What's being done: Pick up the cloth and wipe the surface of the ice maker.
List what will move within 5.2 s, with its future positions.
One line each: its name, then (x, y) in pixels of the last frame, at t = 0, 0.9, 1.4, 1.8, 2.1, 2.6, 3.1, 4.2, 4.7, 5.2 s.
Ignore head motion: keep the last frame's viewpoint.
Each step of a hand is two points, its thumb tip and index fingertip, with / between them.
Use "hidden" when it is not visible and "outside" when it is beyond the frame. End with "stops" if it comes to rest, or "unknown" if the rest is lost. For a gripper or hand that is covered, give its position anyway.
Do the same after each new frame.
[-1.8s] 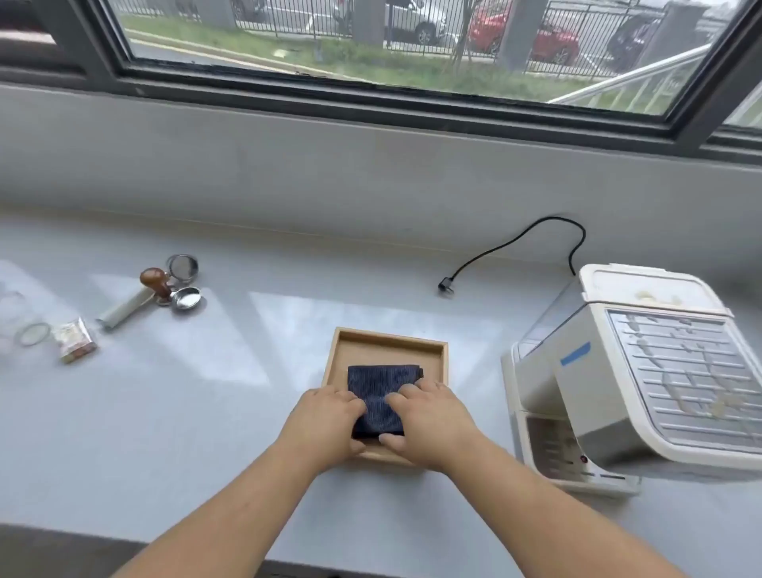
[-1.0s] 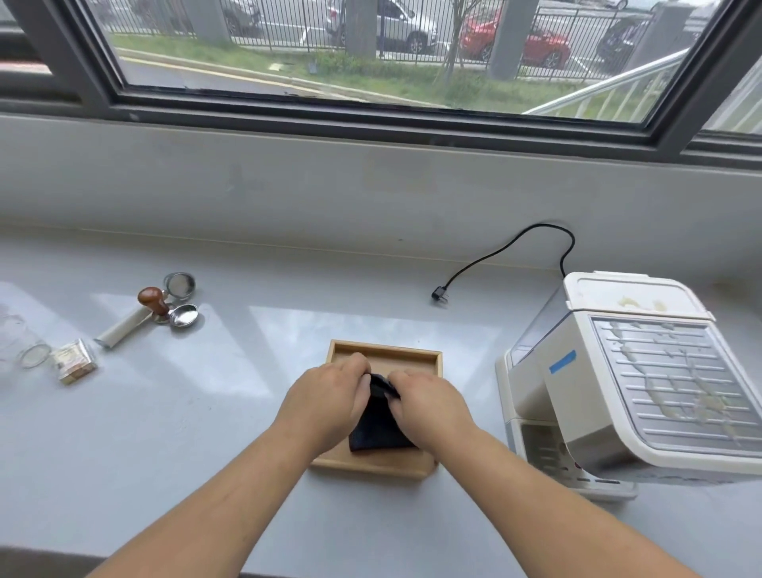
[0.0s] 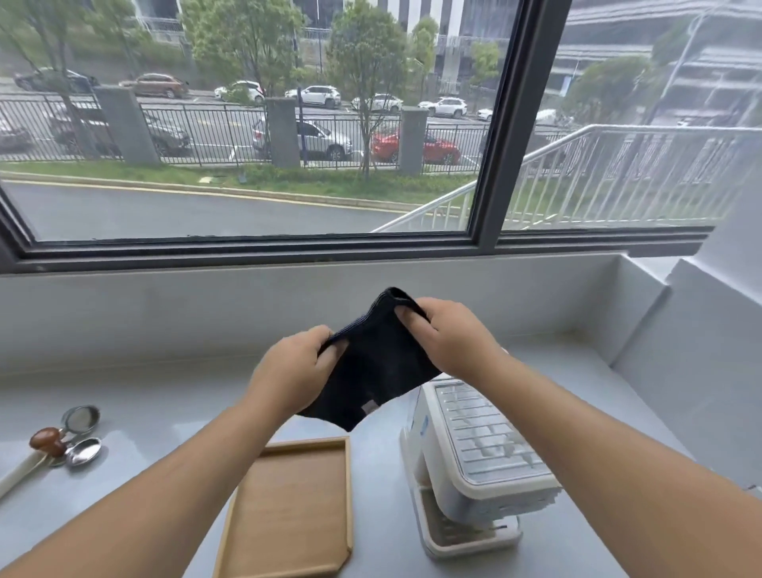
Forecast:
dark blue cloth: (371, 360) (487, 312) (526, 277) (501, 348) (467, 368) (475, 354) (484, 390) (488, 370) (490, 380) (515, 447)
left hand: (337, 338)/(323, 359) (476, 277)/(493, 279) (509, 245)/(513, 255) (496, 354)/(473, 321) (475, 433)/(436, 355) (478, 435)/(439, 351) (471, 426)/(433, 360) (454, 400)/(441, 368) (440, 404)/(438, 366) (444, 391)/(441, 365)
right hand: (399, 303)/(423, 334) (512, 276)/(513, 295) (564, 251)/(578, 273) (526, 307)/(543, 323) (482, 366)/(477, 361) (455, 377)/(445, 368) (472, 429)/(453, 415) (486, 389)/(462, 370) (480, 412)/(457, 401) (530, 485)/(492, 463)

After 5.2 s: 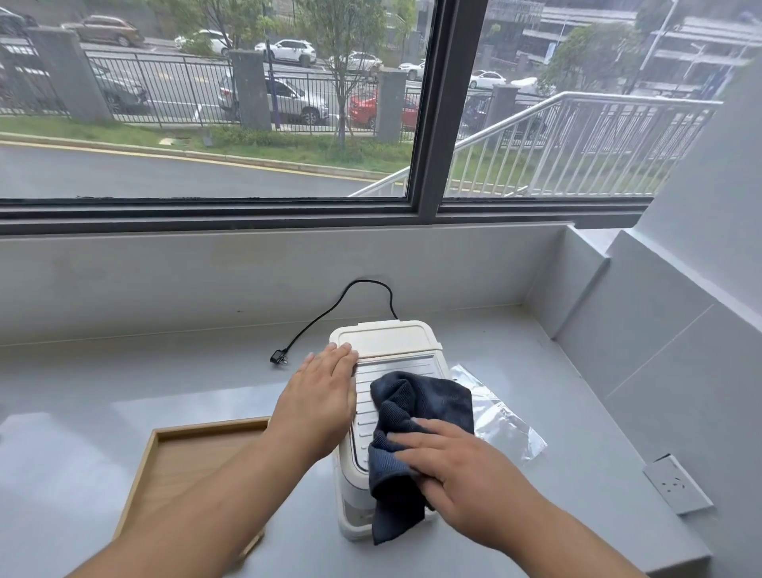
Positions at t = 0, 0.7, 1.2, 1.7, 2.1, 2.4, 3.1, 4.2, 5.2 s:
dark blue cloth: (411, 431) (385, 334) (380, 405) (417, 348) (442, 344) (448, 368) (458, 450) (307, 409) (315, 369)
left hand: (349, 372)/(352, 343) (342, 374)/(343, 335) (338, 360)/(346, 342) (370, 374)/(354, 342) (370, 372)/(354, 343) (368, 373)/(352, 347) (364, 375)/(349, 358) (283, 402)/(310, 409) (315, 360)/(326, 357)
right hand: (420, 472)/(386, 448) (357, 357)/(347, 350) (373, 465)/(356, 459) (430, 348)/(418, 330) (450, 346)/(438, 357) (464, 376)/(463, 398) (472, 467)/(475, 466) (292, 443)/(288, 430) (361, 428)/(360, 394)

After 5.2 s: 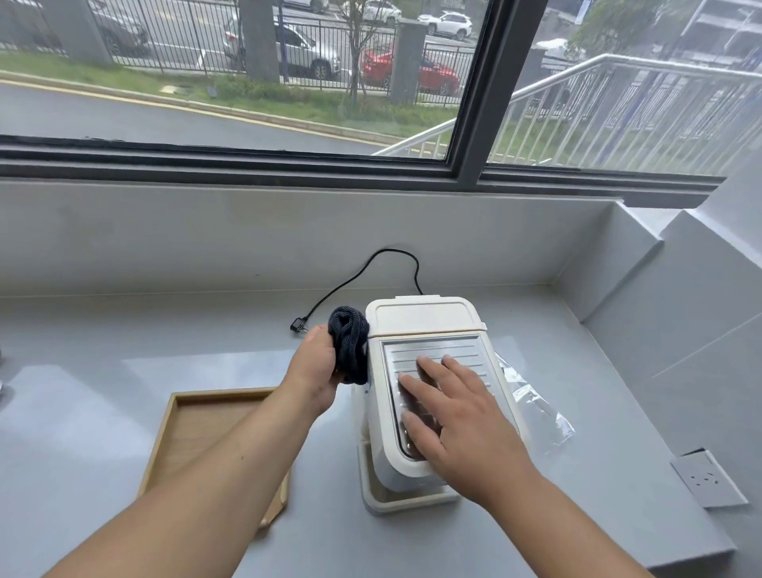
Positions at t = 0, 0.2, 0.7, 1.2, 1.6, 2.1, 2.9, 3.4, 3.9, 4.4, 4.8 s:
dark blue cloth: (349, 343) (350, 343) (347, 391) (351, 442) (391, 508) (443, 498) (473, 490) (465, 434) (465, 393) (495, 344) (506, 343)
left hand: (349, 334)/(361, 331) (342, 339)/(344, 334) (337, 405)/(343, 395) (381, 454)/(369, 448) (393, 515)/(383, 518) (440, 536)/(450, 530) (548, 435)/(541, 421) (503, 394)/(463, 346) stops
right hand: (409, 412)/(402, 374) (410, 413)/(401, 373) (411, 415)/(402, 378) (410, 418)/(404, 378) (438, 459)/(433, 447) (455, 502)/(449, 521) (488, 444)/(486, 439) (464, 392)/(461, 388) (462, 360)/(456, 350) (494, 319)/(488, 303) (511, 309)/(497, 296)

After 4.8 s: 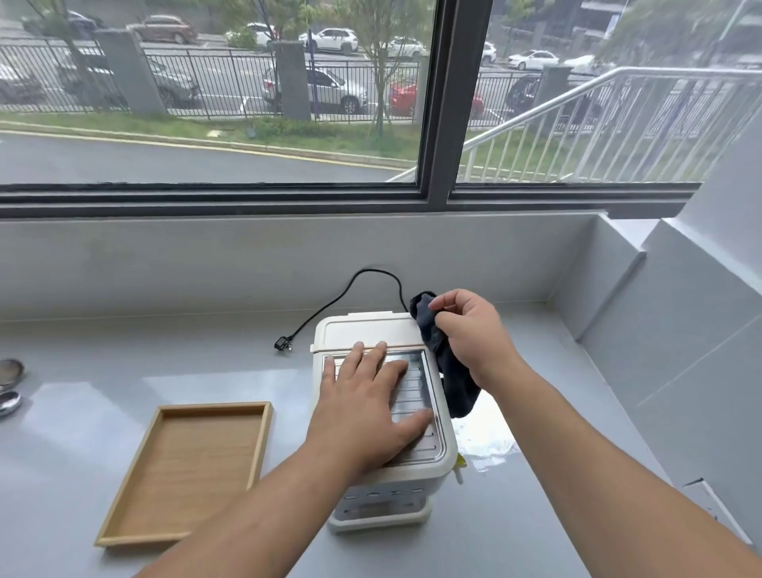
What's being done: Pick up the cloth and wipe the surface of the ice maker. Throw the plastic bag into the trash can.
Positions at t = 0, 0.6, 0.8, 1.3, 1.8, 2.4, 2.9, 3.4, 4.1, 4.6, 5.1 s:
dark blue cloth: (445, 358) (383, 382) (374, 385) (369, 377) (389, 374) stops
clear plastic bag: (485, 429) (485, 429) (485, 429) (485, 429) (485, 429) (485, 429) (485, 429) (497, 389) (501, 403) (553, 359) (601, 339)
left hand: (430, 409)/(404, 358) (356, 398)/(362, 337) (342, 409)/(351, 361) (350, 408)/(356, 338) (415, 388)/(415, 333) (526, 397)/(517, 343) (518, 418)/(502, 377) (519, 429)/(501, 390) (518, 430)/(512, 389) (554, 355)/(569, 317) (556, 318)/(549, 327)
right hand: (443, 323)/(429, 311) (362, 364)/(350, 348) (345, 376)/(336, 362) (360, 371)/(361, 359) (440, 371)/(446, 344) (534, 381)/(541, 348) (526, 405)/(533, 382) (522, 421)/(533, 399) (545, 415)/(532, 408) (593, 371)/(579, 371) (644, 332)/(689, 303)

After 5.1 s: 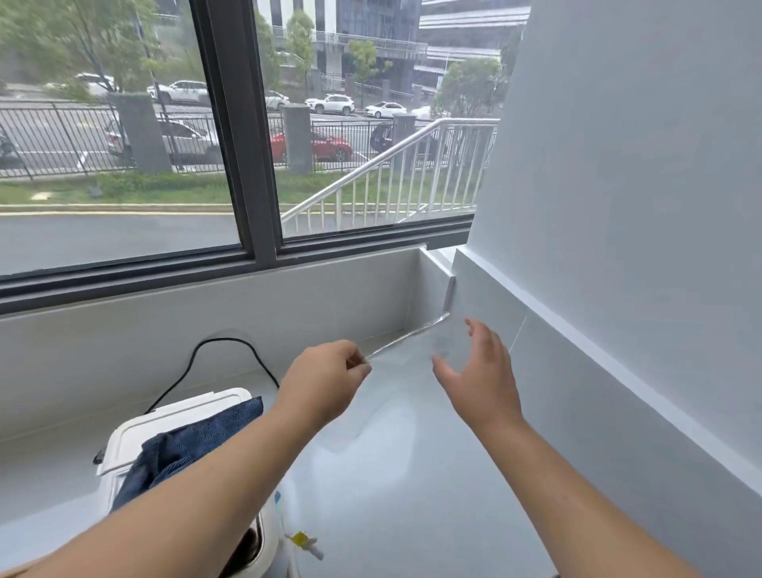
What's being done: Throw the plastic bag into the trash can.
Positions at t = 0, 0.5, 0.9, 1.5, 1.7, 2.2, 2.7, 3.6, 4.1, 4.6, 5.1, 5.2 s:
clear plastic bag: (399, 375) (349, 421) (410, 513) outside outside outside outside outside outside outside stops
left hand: (364, 363)/(359, 374) (319, 382)/(318, 393) (348, 461)/(342, 470) (544, 543)/(583, 572) (610, 544)/outside outside outside outside outside outside outside outside
right hand: (436, 358)/(466, 323) (391, 431)/(400, 438) (470, 528)/(478, 541) outside outside outside outside outside outside outside outside outside

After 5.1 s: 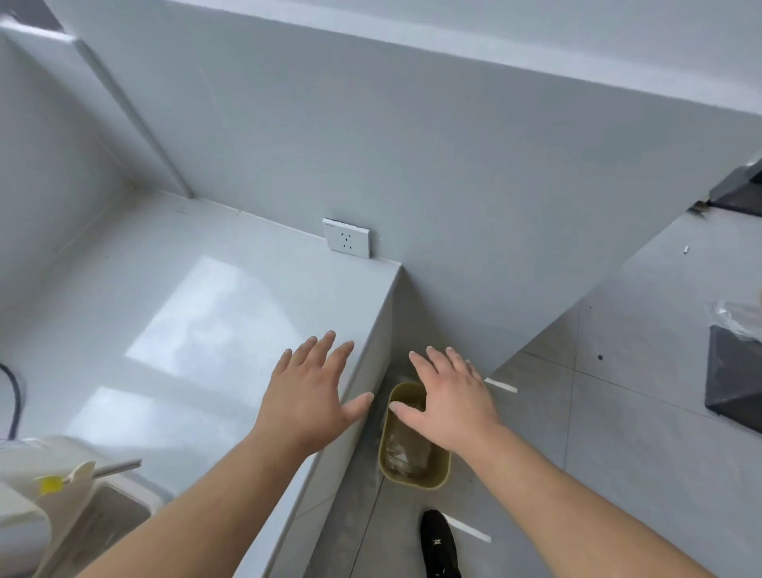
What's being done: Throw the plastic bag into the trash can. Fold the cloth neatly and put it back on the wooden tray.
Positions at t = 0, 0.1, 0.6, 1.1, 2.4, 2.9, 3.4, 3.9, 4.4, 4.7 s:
left hand: (370, 389)/(348, 335) (368, 383)/(343, 329) (291, 326)/(259, 273) outside outside unknown
right hand: (392, 400)/(415, 348) (390, 388)/(413, 334) (316, 312)/(337, 251) outside outside unknown

